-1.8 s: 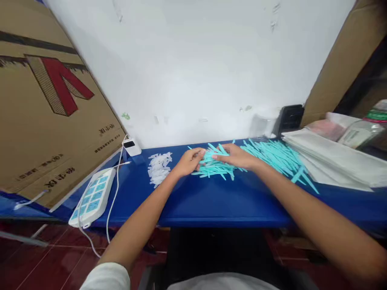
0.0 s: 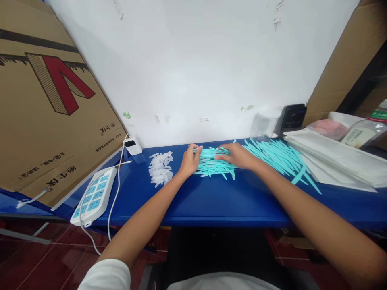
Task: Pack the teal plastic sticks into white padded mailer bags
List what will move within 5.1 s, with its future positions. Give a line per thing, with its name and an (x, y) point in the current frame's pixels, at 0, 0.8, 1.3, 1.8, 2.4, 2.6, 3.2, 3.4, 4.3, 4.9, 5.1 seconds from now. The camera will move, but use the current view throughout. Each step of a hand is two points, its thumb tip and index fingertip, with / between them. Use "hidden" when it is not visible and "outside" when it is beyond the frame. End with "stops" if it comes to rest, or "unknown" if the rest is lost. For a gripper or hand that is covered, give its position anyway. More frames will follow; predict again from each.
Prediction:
small bunch of teal plastic sticks: (223, 151) (221, 151) (225, 145) (227, 142) (226, 141) (225, 143) (221, 144) (220, 144) (223, 148) stops
handful of clear plastic caps: hidden hidden hidden hidden hidden (165, 164) (186, 149) (188, 151) (195, 156) (193, 159) (194, 159)
left hand: (202, 147)/(200, 151) (206, 154)/(205, 150) (201, 152)/(199, 149) (170, 171)/(164, 162) (174, 168)/(169, 166) (172, 166)/(168, 166) (192, 138)/(190, 146) (189, 145)/(189, 150) (200, 149)/(202, 155) (200, 150)/(192, 159) (201, 151)/(192, 159)
right hand: (214, 158)/(219, 156) (218, 154)/(223, 158) (220, 150)/(224, 147) (226, 143)/(230, 147) (226, 143)/(228, 147) (225, 144)/(227, 148) (221, 146)/(222, 151) (219, 145)/(220, 150) (217, 151)/(220, 156) (215, 155)/(214, 153) (215, 155)/(214, 154)

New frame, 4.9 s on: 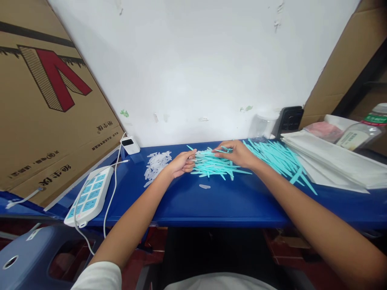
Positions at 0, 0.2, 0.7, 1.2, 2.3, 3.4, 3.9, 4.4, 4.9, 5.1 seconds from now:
small bunch of teal plastic sticks: (223, 150) (223, 149) (222, 151) (226, 146) (225, 147) (220, 149) (219, 154) (218, 153) (219, 150) (228, 138)
left hand: (198, 150)/(190, 158) (199, 150)/(190, 159) (204, 154)/(194, 164) (196, 147)/(193, 158) (201, 154)/(200, 156) (202, 153)/(199, 153) (206, 158)/(204, 157) (205, 158)/(203, 157) (207, 160)/(205, 158) (204, 155)/(201, 154)
right hand: (214, 155)/(212, 153) (214, 155)/(213, 154) (211, 160)/(211, 158) (215, 153)/(217, 154) (222, 148)/(220, 154) (214, 151)/(222, 157) (213, 156)/(220, 163) (213, 156)/(220, 162) (213, 150)/(214, 157) (225, 139)/(222, 145)

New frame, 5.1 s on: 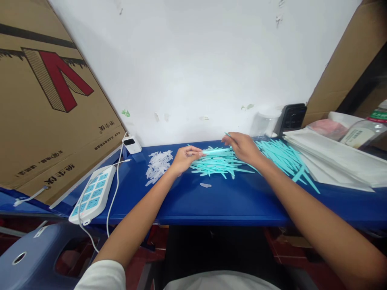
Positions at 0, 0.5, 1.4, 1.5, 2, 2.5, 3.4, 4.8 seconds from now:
small bunch of teal plastic sticks: (229, 137) (224, 141) (231, 142) (228, 141) (221, 142) (217, 150) (217, 150) hidden
clear plastic cap: (206, 185) (206, 185) (206, 185) (206, 185) (209, 179) (200, 152) (201, 151) hidden
left hand: (204, 154)/(202, 153) (204, 154)/(202, 153) (209, 181)/(203, 175) (208, 192)/(206, 182) (213, 181)/(208, 182) (202, 152)/(202, 155) (200, 150)/(201, 153) (191, 147)/(193, 145)
right hand: (226, 138)/(223, 144) (220, 142)/(218, 150) (226, 142)/(224, 143) (227, 143)/(223, 143) (221, 144)/(229, 154) (217, 151)/(220, 158) (218, 152)/(219, 158) (246, 147)/(255, 149)

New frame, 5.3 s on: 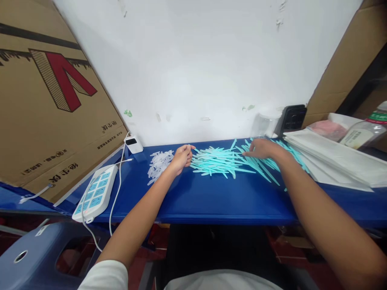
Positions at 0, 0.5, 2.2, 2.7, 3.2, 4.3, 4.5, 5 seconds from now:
large bunch of teal plastic sticks: hidden (254, 159) (246, 125) (245, 126) (243, 127) (225, 139) stops
left hand: (192, 145)/(195, 148) (195, 145)/(196, 149) (196, 147)/(198, 150) (196, 147)/(199, 151) (193, 149)/(196, 147) (197, 149)/(197, 149) (196, 153)/(198, 149) (194, 142)/(197, 154)
right hand: (243, 155)/(253, 156) (248, 157)/(256, 158) (241, 132)/(242, 134) unknown

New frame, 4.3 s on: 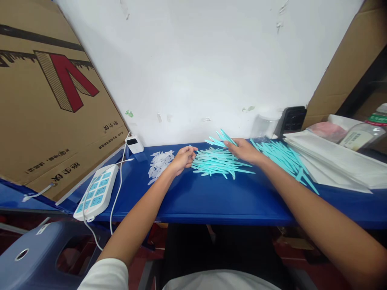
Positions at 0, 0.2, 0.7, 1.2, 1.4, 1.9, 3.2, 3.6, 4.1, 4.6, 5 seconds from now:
left hand: (197, 150)/(197, 150) (196, 154)/(198, 150) (194, 143)/(197, 155) (199, 149)/(199, 151) (200, 148)/(199, 153) (198, 149)/(200, 150) (200, 151)/(202, 152) (200, 152)/(203, 156) (204, 153)/(205, 156) (202, 150)/(204, 155) (196, 146)/(198, 147)
right hand: (224, 142)/(231, 150) (224, 145)/(229, 150) (222, 145)/(229, 152) (222, 145)/(229, 151) (221, 146)/(229, 152) (221, 146)/(231, 152) (223, 148)/(226, 153) (223, 149)/(226, 154) (219, 150)/(224, 156) (219, 148)/(222, 153) (224, 144)/(226, 149)

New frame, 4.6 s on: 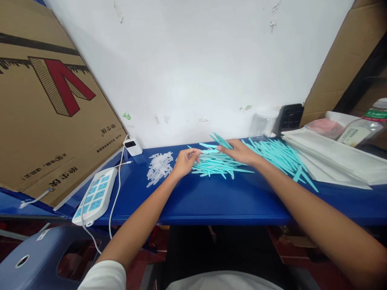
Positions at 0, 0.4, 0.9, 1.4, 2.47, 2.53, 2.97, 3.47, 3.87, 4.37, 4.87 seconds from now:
left hand: (200, 151)/(202, 156) (194, 147)/(196, 148) (198, 151)/(198, 152) (197, 148)/(198, 150) (198, 148)/(198, 154) (198, 147)/(198, 154) (202, 151)/(200, 158) unknown
right hand: (216, 148)/(220, 153) (222, 144)/(225, 149) (219, 145)/(228, 153) (217, 149)/(227, 156) (218, 147)/(215, 144) (219, 146)/(215, 144) (214, 150)/(210, 149) (220, 147)/(222, 151) (223, 141)/(229, 150) (219, 143)/(222, 150) (218, 145)/(221, 151)

